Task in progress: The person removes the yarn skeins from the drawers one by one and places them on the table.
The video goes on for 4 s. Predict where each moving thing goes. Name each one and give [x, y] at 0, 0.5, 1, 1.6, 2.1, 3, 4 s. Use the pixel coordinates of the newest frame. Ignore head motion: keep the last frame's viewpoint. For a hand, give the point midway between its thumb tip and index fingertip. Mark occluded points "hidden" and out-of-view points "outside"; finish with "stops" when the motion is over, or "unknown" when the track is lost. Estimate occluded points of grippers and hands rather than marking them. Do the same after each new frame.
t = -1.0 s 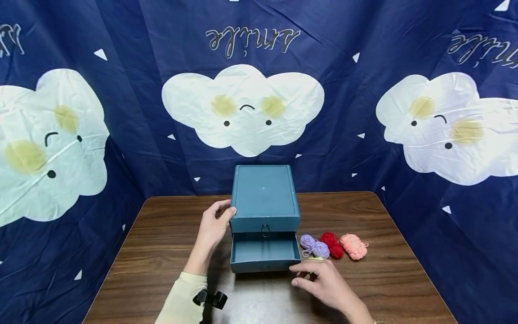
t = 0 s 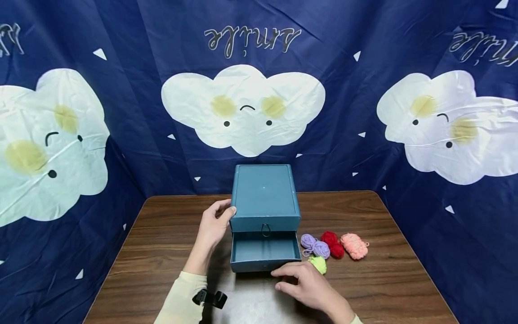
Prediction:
blue plastic drawer: [265, 255] [265, 255] [265, 255] [265, 251] [264, 247] [262, 244] [261, 241]
right hand: [267, 282] [262, 285] [262, 284] [259, 275] [259, 265] [257, 258] [259, 251]

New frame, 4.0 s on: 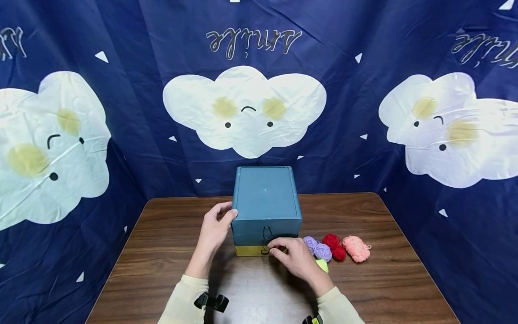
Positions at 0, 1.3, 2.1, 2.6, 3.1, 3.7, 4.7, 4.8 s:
yellow plastic drawer: [262, 251] [262, 251] [262, 251] [262, 251] [262, 251] [266, 253] [266, 264] [267, 265]
right hand: [262, 251] [262, 260] [259, 265] [259, 265] [259, 263] [259, 263] [259, 280] [260, 282]

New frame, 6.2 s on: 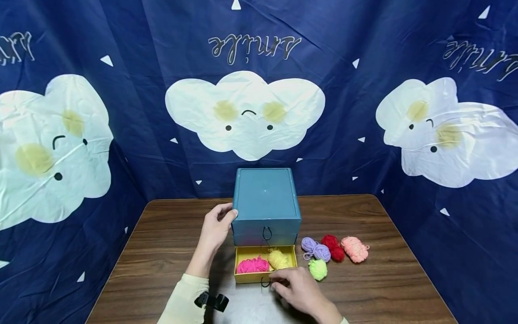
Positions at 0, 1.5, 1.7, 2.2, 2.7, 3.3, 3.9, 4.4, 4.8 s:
yellow yarn skein: [279, 261] [279, 261] [279, 261] [278, 264] [277, 264] [276, 260] [278, 260] [287, 260] [299, 260]
right hand: [263, 283] [267, 261] [267, 260] [266, 265] [270, 266] [269, 261] [273, 258] [282, 256] [295, 256]

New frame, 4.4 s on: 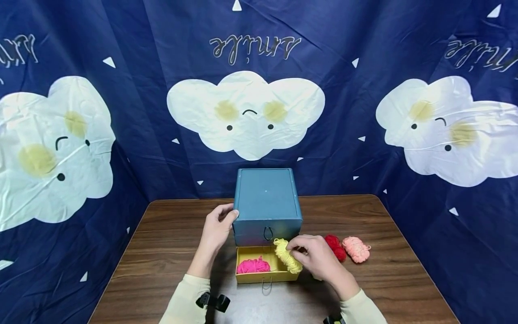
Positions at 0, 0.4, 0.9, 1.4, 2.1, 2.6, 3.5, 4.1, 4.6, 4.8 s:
yellow yarn skein: [287, 257] [299, 257] [316, 260] [331, 263] [338, 271] [341, 277] stops
right hand: [283, 254] [295, 254] [312, 256] [328, 260] [335, 269] [337, 274] [330, 266] [310, 257] [289, 261] [283, 261]

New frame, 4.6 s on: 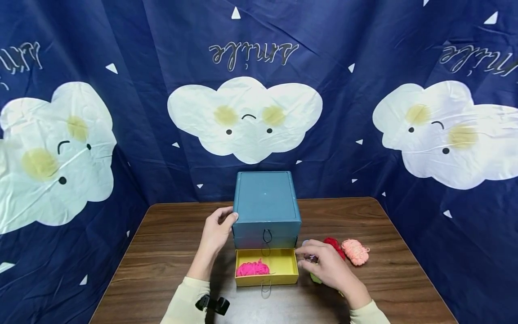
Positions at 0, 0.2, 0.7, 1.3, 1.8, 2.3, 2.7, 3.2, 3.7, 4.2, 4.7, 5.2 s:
hot pink yarn skein: [253, 269] [253, 269] [253, 269] [253, 269] [253, 269] [253, 269] [253, 269] [254, 270] [254, 269] [257, 267] [261, 265] [267, 264]
right hand: [290, 260] [283, 261] [274, 265] [266, 266] [261, 267] [257, 267] [255, 269] [256, 271] [259, 273] [260, 265] [264, 262] [271, 258]

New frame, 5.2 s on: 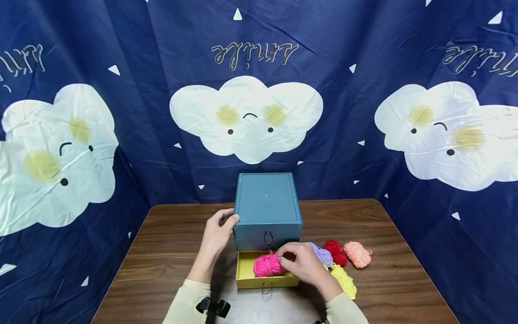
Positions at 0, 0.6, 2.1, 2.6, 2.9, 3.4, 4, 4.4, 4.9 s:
hot pink yarn skein: [268, 265] [282, 261] [340, 262] [356, 268] [362, 273] [366, 280] stops
right hand: [272, 260] [286, 256] [351, 260] [367, 268] [374, 274] [377, 283] [376, 282] [370, 273] [341, 274]

